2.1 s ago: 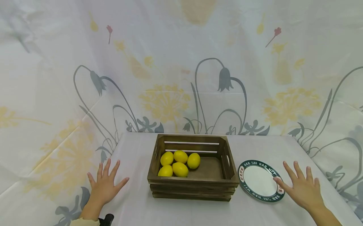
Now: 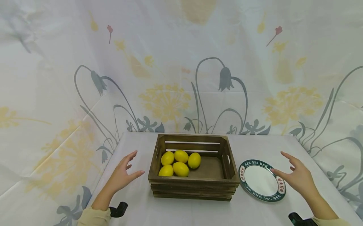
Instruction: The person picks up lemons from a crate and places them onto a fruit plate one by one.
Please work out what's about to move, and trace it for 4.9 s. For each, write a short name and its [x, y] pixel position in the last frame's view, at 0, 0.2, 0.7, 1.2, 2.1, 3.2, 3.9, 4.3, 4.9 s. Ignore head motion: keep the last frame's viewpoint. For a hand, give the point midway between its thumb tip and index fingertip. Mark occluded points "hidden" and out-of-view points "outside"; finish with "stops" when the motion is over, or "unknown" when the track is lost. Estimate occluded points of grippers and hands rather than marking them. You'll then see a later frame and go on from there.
left hand: [143, 160] [146, 161] [150, 163] [154, 165] stops
right hand: [277, 160] [274, 159] [268, 155] [263, 150] [252, 143] [238, 136] [227, 133] [220, 134] [205, 139]

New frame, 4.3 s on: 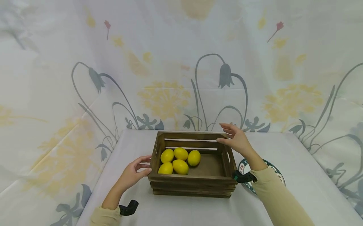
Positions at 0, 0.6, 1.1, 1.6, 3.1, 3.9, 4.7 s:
yellow lemon: [194, 158] [194, 158] [194, 158] [194, 158] [189, 150] [193, 134] [210, 127]
right hand: [219, 132] [205, 137] [197, 148] [196, 157] [189, 150] [194, 134] [210, 127]

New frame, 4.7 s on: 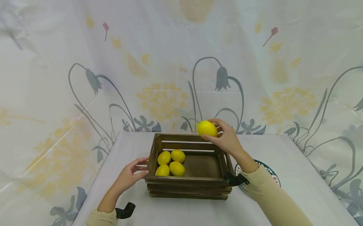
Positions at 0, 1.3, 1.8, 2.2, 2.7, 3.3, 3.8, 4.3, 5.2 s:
yellow lemon: [207, 129] [239, 142] [246, 147] [248, 150] [251, 153] [251, 158] [251, 164] [249, 166] [249, 167]
right hand: [207, 129] [238, 141] [245, 145] [248, 148] [251, 151] [250, 156] [250, 161] [249, 163] [255, 159]

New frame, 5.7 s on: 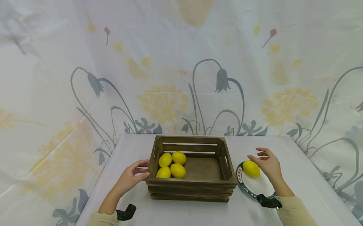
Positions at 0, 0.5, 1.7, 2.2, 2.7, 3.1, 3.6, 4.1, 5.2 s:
right hand: [254, 151] [248, 144] [225, 136] [219, 135] [212, 134] [203, 137] [194, 145] [188, 153] [183, 173]

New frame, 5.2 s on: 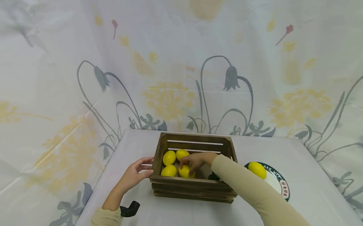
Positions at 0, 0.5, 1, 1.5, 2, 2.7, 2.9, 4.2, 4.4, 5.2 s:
yellow lemon: [186, 171] [201, 168] [199, 166] [194, 156] [195, 146] [201, 134] [205, 131] [230, 141] [234, 142] [252, 150]
right hand: [187, 172] [198, 169] [197, 167] [192, 155] [194, 144] [202, 132] [205, 130] [231, 138] [235, 140] [252, 148]

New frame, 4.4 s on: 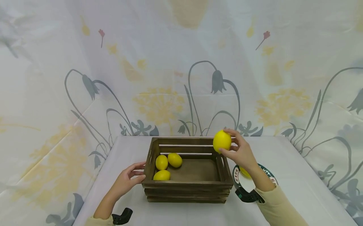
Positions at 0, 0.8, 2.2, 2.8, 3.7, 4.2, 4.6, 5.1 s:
yellow lemon: [222, 142] [240, 149] [256, 164] [262, 166] [259, 169] stops
right hand: [223, 140] [240, 147] [256, 162] [262, 164] [262, 167] [263, 162] [261, 156] [256, 149]

